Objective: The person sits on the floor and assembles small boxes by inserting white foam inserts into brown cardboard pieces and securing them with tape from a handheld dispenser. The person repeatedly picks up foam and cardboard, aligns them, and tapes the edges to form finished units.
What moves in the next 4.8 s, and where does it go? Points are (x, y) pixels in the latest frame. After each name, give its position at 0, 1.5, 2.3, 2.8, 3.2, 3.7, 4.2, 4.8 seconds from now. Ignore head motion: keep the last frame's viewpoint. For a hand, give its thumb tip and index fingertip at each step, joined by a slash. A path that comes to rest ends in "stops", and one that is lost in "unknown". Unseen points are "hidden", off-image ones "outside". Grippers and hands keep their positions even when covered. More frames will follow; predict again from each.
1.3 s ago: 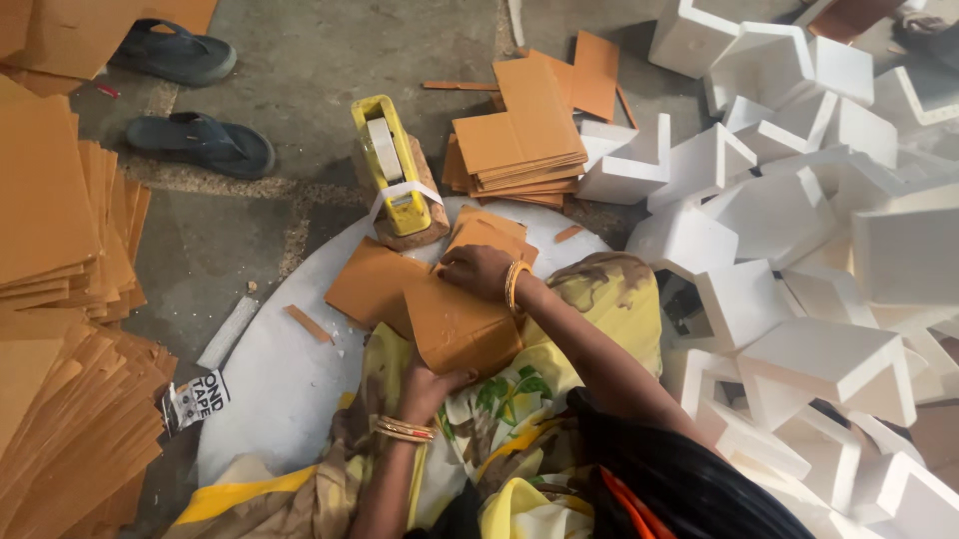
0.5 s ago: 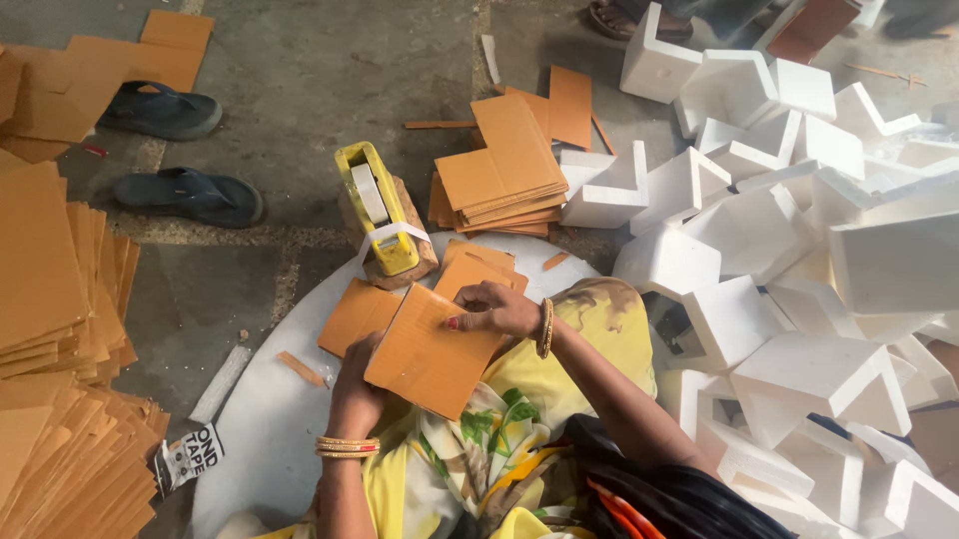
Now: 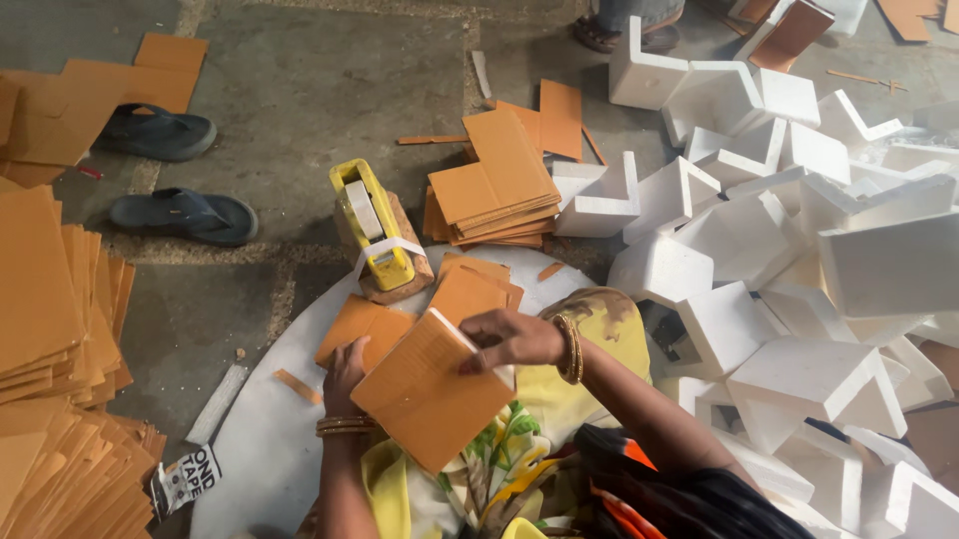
white foam corner piece: (674, 198) (678, 175) (487, 313) (466, 332) (453, 339) (451, 352) (455, 353) (447, 357)
small brown cardboard square: (367, 332) (367, 332) (372, 335) (377, 352) (385, 352) (379, 362) (396, 340) (401, 340)
small brown cardboard square: (470, 295) (470, 295) (470, 295) (470, 295) (470, 295) (470, 295) (441, 300) (414, 345)
left hand: (384, 366)/(363, 336) (377, 366)/(349, 333) (387, 358)/(349, 329) (391, 334)/(378, 332) (400, 339)/(391, 336) (423, 369)/(397, 339) (418, 380)/(398, 341) (427, 376)/(401, 343)
right hand: (468, 369)/(460, 358) (679, 193)/(690, 202) (472, 372)/(478, 320) (429, 392)/(435, 342) (413, 387)/(423, 348) (454, 417)/(438, 396) (478, 294)/(482, 270) (457, 360)/(457, 321)

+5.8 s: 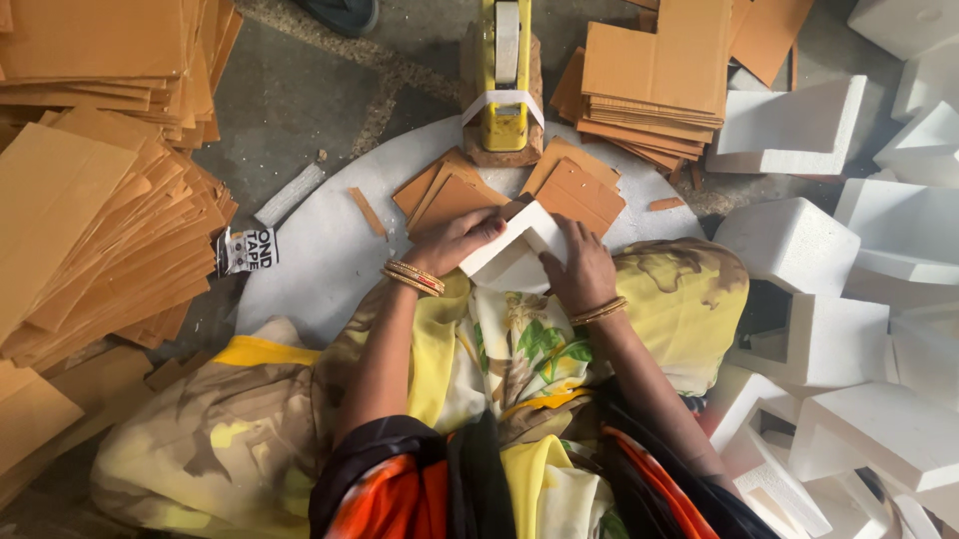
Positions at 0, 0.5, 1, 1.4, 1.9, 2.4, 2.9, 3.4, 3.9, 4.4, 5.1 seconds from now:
white foam corner piece: (517, 249) (554, 239) (555, 252) (520, 236) (511, 227) (515, 230) (514, 237) (518, 234) (515, 182) (510, 188) (490, 191)
small brown cardboard square: (506, 211) (500, 220) (525, 236) (497, 202) (483, 194) hidden hidden hidden hidden hidden hidden
small brown cardboard square: (559, 205) (567, 191) hidden hidden hidden (535, 186) hidden hidden hidden hidden hidden
L-shaped brown cardboard piece: (671, 66) (671, 66) (671, 66) (671, 66) (671, 66) (671, 66) (672, 66) (684, 47) (530, 219) (527, 210) (512, 213)
left hand: (501, 229)/(503, 217) (476, 213)/(493, 215) (501, 240)/(490, 211) (513, 236)/(498, 182) (513, 218)/(491, 170) (514, 217)/(501, 171) (509, 227)/(498, 192) (513, 215)/(500, 179) (509, 177)/(492, 150) (513, 185)/(494, 158) (490, 195)/(466, 170)
right hand: (545, 256)/(557, 215) (591, 250)/(609, 209) (574, 248)/(591, 212) (540, 231)/(543, 192) (517, 220)/(522, 183) (529, 222)/(526, 172) (642, 128)/(635, 38) (621, 136)/(699, 21) (496, 272)/(524, 201) (487, 260)/(496, 202) (488, 273)/(485, 217)

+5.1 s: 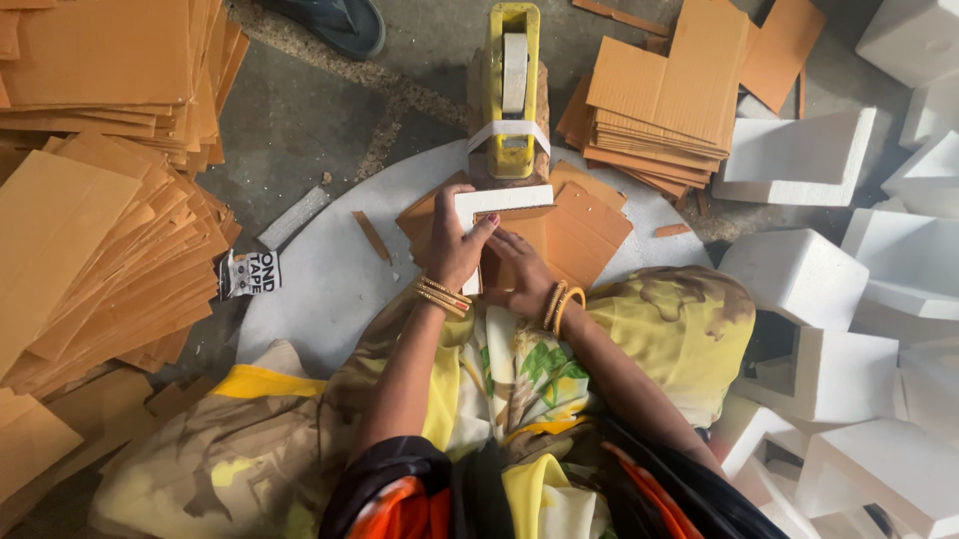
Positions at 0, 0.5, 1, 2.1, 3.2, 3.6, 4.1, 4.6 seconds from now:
white foam corner piece: (494, 213) (497, 212) (496, 209) (505, 205) (522, 250) (521, 263) (515, 208) (504, 218)
L-shaped brown cardboard piece: (517, 240) (518, 246) (513, 248) (519, 245) (537, 284) (535, 300) (531, 257) (512, 262)
left hand: (495, 216)/(471, 191) (496, 216)/(470, 189) (498, 217)/(473, 191) (503, 213)/(479, 187) (514, 259)/(496, 225) (514, 269)/(493, 233) (508, 279)/(472, 232) (511, 226)/(494, 192)
right hand: (491, 293)/(489, 237) (514, 237)/(556, 165) (552, 132)/(541, 129) (521, 217)/(556, 208) (537, 221)/(551, 156) (541, 192)/(532, 168) (550, 224)/(559, 191) (520, 235)/(526, 201)

